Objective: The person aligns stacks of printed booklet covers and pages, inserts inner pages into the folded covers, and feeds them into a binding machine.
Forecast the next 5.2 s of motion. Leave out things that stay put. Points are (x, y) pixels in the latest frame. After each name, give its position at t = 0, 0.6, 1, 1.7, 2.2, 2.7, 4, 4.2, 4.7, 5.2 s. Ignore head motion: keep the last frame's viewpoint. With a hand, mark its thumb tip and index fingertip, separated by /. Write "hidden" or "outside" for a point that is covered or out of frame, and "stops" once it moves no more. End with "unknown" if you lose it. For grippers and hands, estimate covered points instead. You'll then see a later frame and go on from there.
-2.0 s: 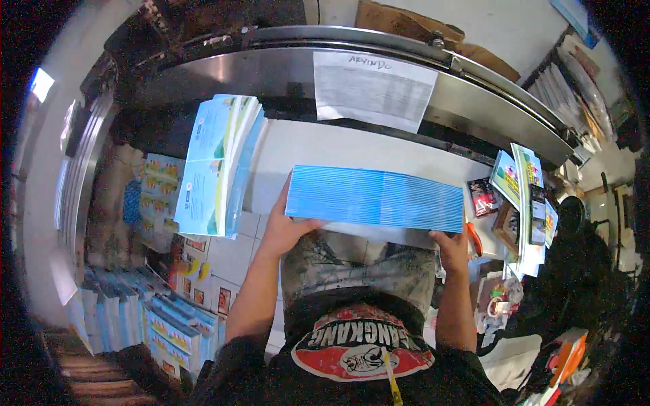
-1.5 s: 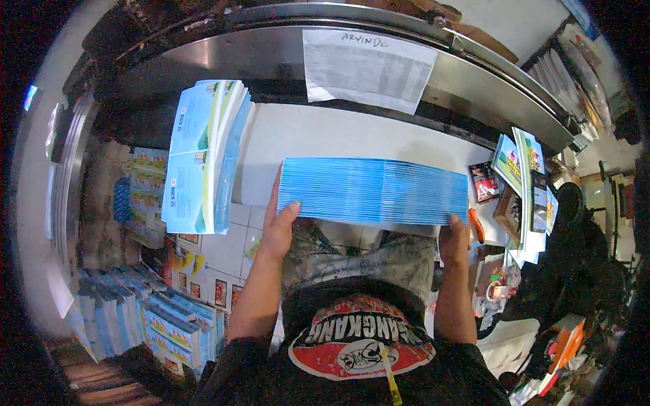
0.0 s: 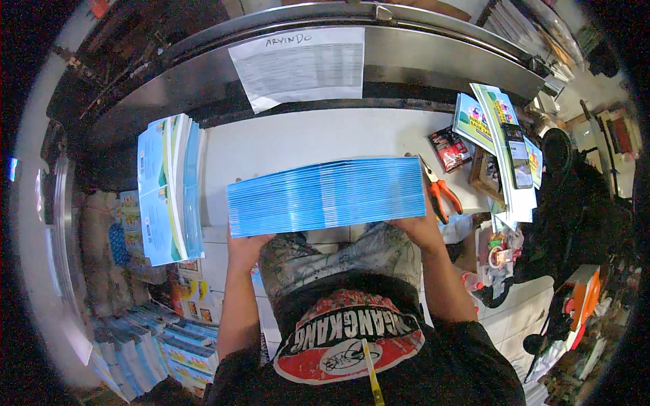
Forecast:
stack of folded blue booklets: (327, 195) (327, 194) (327, 192) (326, 193) (327, 184) (311, 161) (317, 161) stops
left hand: (272, 226)/(257, 205) (271, 228)/(257, 208) (270, 226)/(256, 208) (273, 225)/(255, 204) (270, 209)/(244, 193) (263, 155)/(255, 156) (308, 333)/(308, 336) (311, 310)/(314, 311) (264, 257)/(265, 254) (314, 238)/(303, 198)
right hand: (381, 219)/(411, 161) (381, 221)/(410, 164) (381, 218)/(409, 162) (379, 219)/(412, 160) (378, 206)/(406, 158) (362, 147)/(390, 151) (352, 207)/(329, 163) (353, 205)/(331, 159) (349, 199)/(328, 151) (338, 165)/(332, 142)

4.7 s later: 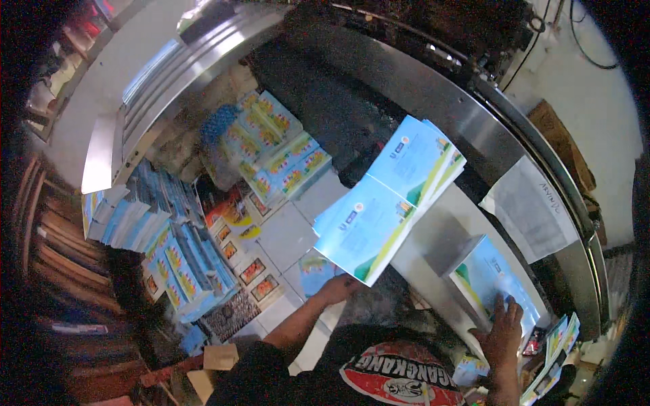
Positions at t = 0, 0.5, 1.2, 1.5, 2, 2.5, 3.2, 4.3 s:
blue booklet with white pages: hidden (493, 273) (508, 251) (510, 251) (553, 144) (533, 162) stops
left hand: (358, 287)/(354, 280) (455, 345)/(478, 318) (461, 320)/(477, 298) (460, 318)/(478, 295) (441, 261)/(435, 230) (442, 262)/(439, 240) (445, 252)/(442, 238) (439, 255)/(441, 241)
right hand: (480, 330)/(504, 294) (506, 315)/(514, 295) (545, 267)/(549, 250) (547, 269)/(549, 250) (574, 188)/(575, 164) (501, 303)/(519, 275) (482, 328)/(506, 299) (480, 331)/(505, 301)

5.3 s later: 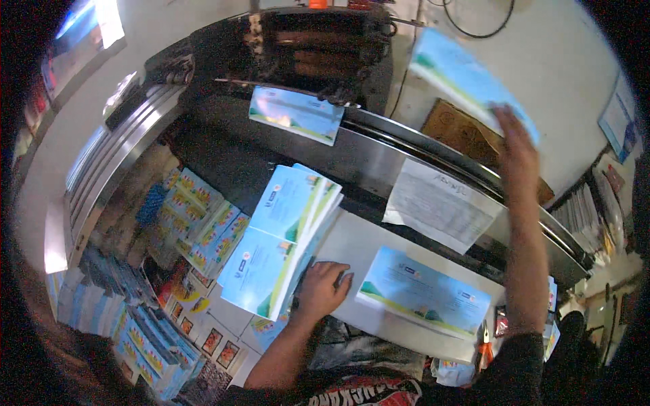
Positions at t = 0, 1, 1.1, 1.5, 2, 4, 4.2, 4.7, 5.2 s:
blue booklet with white pages: (475, 86) (124, 119) stops
blue booklet with white pages: hidden hidden hidden (379, 274) (418, 151) (157, 100) stops
blue booklet with white pages: hidden hidden hidden hidden hidden hidden (408, 288) (486, 85) (294, 116)
right hand: (501, 146)/(493, 117) (436, 336)/(442, 302) (437, 334)/(442, 301) (497, 257)/(497, 243) (451, 176)/(441, 159) (425, 337)/(432, 309) (448, 322)/(445, 303) (519, 113)/(513, 94) (436, 259)/(438, 241)

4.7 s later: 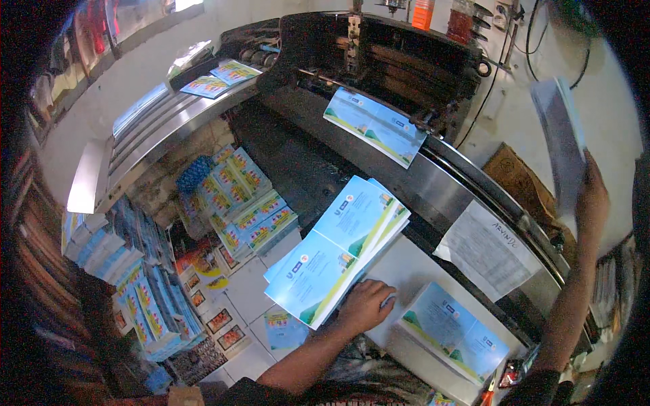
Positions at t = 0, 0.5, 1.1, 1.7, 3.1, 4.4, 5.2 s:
blue booklet with white pages: (561, 147) (238, 77) stops
blue booklet with white pages: hidden hidden (456, 323) (532, 141) (371, 128) hidden hidden
blue booklet with white pages: hidden hidden hidden hidden (530, 136) (370, 129) (370, 129)
blue booklet with white pages: hidden hidden hidden hidden hidden (550, 160) (369, 127)
right hand: (580, 179)/(578, 159) (474, 301)/(480, 284) (455, 365)/(463, 341) (548, 190)/(547, 167) (552, 191)/(549, 165) (569, 212)/(572, 186) (444, 372)/(460, 346)

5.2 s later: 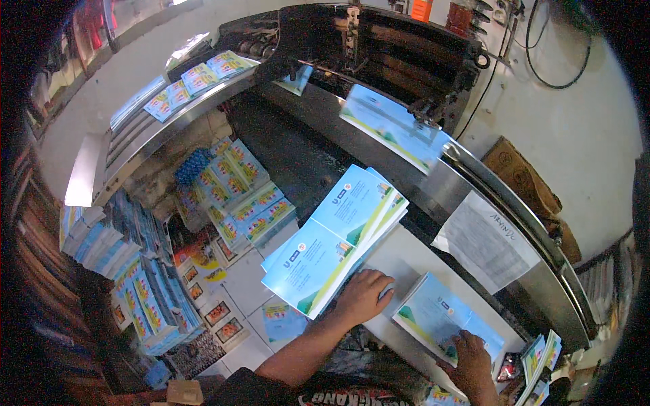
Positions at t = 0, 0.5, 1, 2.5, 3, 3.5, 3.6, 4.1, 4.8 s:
blue booklet with white pages: hidden (529, 211) (487, 201) (487, 201) (487, 201) hidden hidden hidden hidden
blue booklet with white pages: hidden hidden hidden (442, 315) (445, 322) (517, 223) (503, 239) (470, 319) (432, 340)
right hand: (442, 365)/(459, 338) (568, 226)/(568, 205) (475, 275)/(476, 263) (451, 345)/(465, 322) (487, 341)/(486, 329) (569, 239)/(576, 222) (554, 255)/(558, 237) (503, 312)/(503, 297) (423, 372)/(433, 347)

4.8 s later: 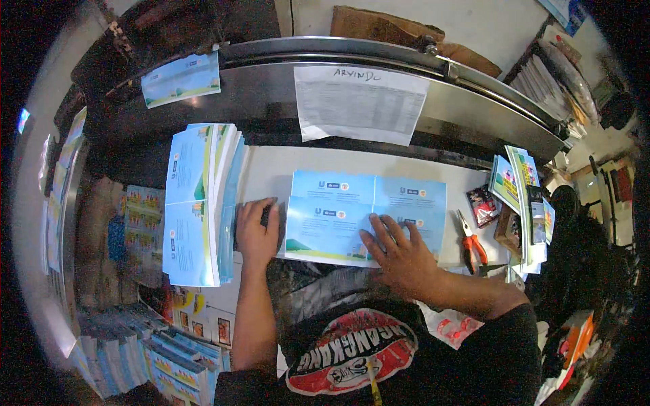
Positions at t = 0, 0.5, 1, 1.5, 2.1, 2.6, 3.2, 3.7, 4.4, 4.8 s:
blue booklet with white pages: (364, 229) (367, 193) (368, 181) (326, 21) (178, 83) (178, 83) (178, 83) (178, 83) hidden hidden
blue booklet with white pages: hidden hidden hidden hidden (365, 203) (354, 177) (256, 65) (101, 129) stops
blue booklet with white pages: hidden hidden hidden hidden hidden hidden hidden (366, 195) (260, 11) (211, 87)
left hand: (274, 209)/(270, 202) (366, 263)/(361, 238) (363, 266)/(363, 240) (289, 217)/(271, 198) (295, 219)/(276, 199) (358, 254)/(349, 225) (309, 219)/(285, 197) (303, 221)/(282, 198) (216, 323)/(251, 288) (244, 278)/(257, 261)
right hand: (379, 267)/(365, 237) (392, 194)/(380, 180) (386, 161)/(378, 149) (348, 45)/(330, 30) (395, 249)/(385, 219) (399, 141)/(394, 129) (364, 88)/(350, 76) (404, 234)/(388, 208) (371, 17)/outside (372, 197)/(366, 162)

